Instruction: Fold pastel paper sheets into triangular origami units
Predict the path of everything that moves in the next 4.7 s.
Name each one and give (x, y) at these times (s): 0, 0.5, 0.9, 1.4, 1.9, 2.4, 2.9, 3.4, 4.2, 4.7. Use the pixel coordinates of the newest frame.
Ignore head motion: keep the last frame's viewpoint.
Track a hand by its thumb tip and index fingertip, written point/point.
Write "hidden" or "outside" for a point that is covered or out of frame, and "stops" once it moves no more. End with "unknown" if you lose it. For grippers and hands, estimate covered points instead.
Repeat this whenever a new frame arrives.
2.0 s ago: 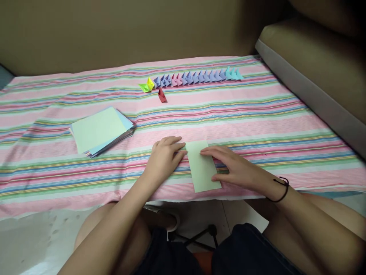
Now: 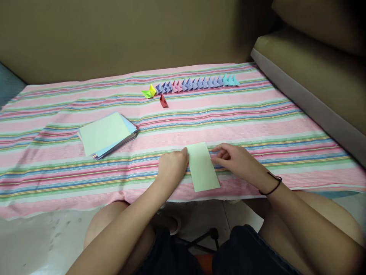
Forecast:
light green folded paper: (202, 167) (200, 152) (203, 145) (197, 149) (199, 143) (206, 149) (203, 168) (205, 165) (197, 168) (199, 170)
left hand: (186, 154)/(183, 156) (189, 149)/(186, 143) (212, 167)/(206, 141) (199, 156)/(202, 147) (181, 141)/(186, 144) (177, 135)/(198, 138) (198, 160)/(200, 150) (192, 156)/(193, 153) (190, 161)/(193, 153) (195, 165)/(206, 158)
right hand: (211, 159)/(210, 154) (209, 150)/(214, 158) (205, 151)/(215, 157) (207, 153)/(216, 158) (219, 143)/(233, 152) (215, 147)/(220, 156) (214, 152)/(212, 147) (216, 153)/(217, 154) (214, 174)/(201, 168) (219, 176)/(204, 170)

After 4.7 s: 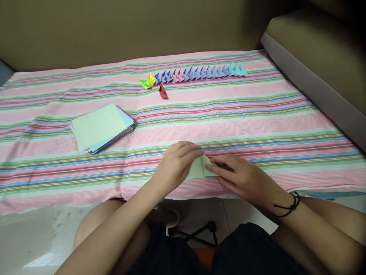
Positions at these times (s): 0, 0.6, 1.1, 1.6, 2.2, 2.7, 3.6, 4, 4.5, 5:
light green folded paper: (200, 167) (209, 177) (232, 174) (214, 148) (213, 153) (214, 150) (214, 151) (213, 151) (211, 154) (211, 154)
left hand: (196, 163)/(208, 155) (207, 169)/(214, 161) (201, 151)/(212, 137) (199, 163)/(202, 159) (199, 170)/(199, 168) (203, 184)/(211, 167) (209, 186)/(208, 165) (209, 186)/(208, 165) (215, 203)/(216, 181) (214, 203)/(214, 179)
right hand: (221, 174)/(205, 167) (231, 164)/(225, 162) (226, 155)/(217, 147) (217, 173)/(213, 160) (214, 163)/(213, 164) (211, 160)/(212, 163) (212, 160)/(214, 161) (212, 160)/(203, 159) (213, 162)/(203, 159) (212, 164)/(204, 159)

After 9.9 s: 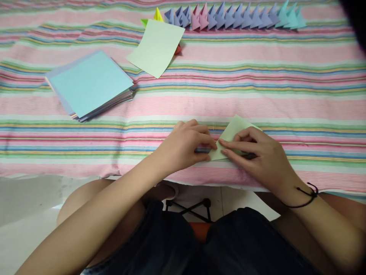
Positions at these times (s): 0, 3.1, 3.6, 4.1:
left hand: (210, 154)/(217, 151) (210, 154)/(219, 145) (209, 152)/(218, 145) (209, 153)/(222, 139)

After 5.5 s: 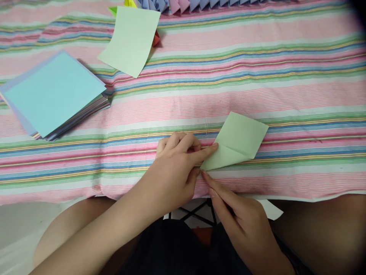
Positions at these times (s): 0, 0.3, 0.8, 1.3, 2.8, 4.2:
right hand: (215, 195)/(202, 173) (224, 194)/(213, 171) (230, 190)/(219, 168) (240, 187)/(232, 164) (264, 178)/(257, 157) unknown

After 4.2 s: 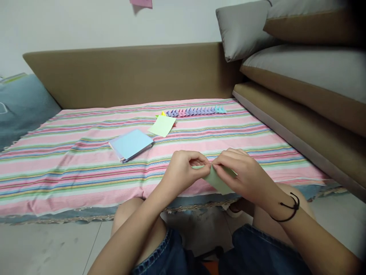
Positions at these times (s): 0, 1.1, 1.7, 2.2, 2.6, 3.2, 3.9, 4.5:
light green folded paper: (218, 179) (212, 160) (216, 170) (220, 167) (216, 165) (207, 155) (208, 159) (211, 160)
left hand: (209, 166)/(212, 169) (202, 144)/(202, 147) (208, 158)/(209, 161) (199, 148)/(197, 151) (196, 146)/(194, 149) (207, 152)/(206, 156) (208, 165)/(206, 157) (206, 166)/(206, 170)
right hand: (217, 166)/(214, 171) (223, 148)/(222, 154) (213, 160)/(210, 163) (217, 155)/(214, 159) (215, 153)/(210, 153) (216, 153)/(215, 155) (215, 160)/(215, 159) (217, 168)/(214, 168)

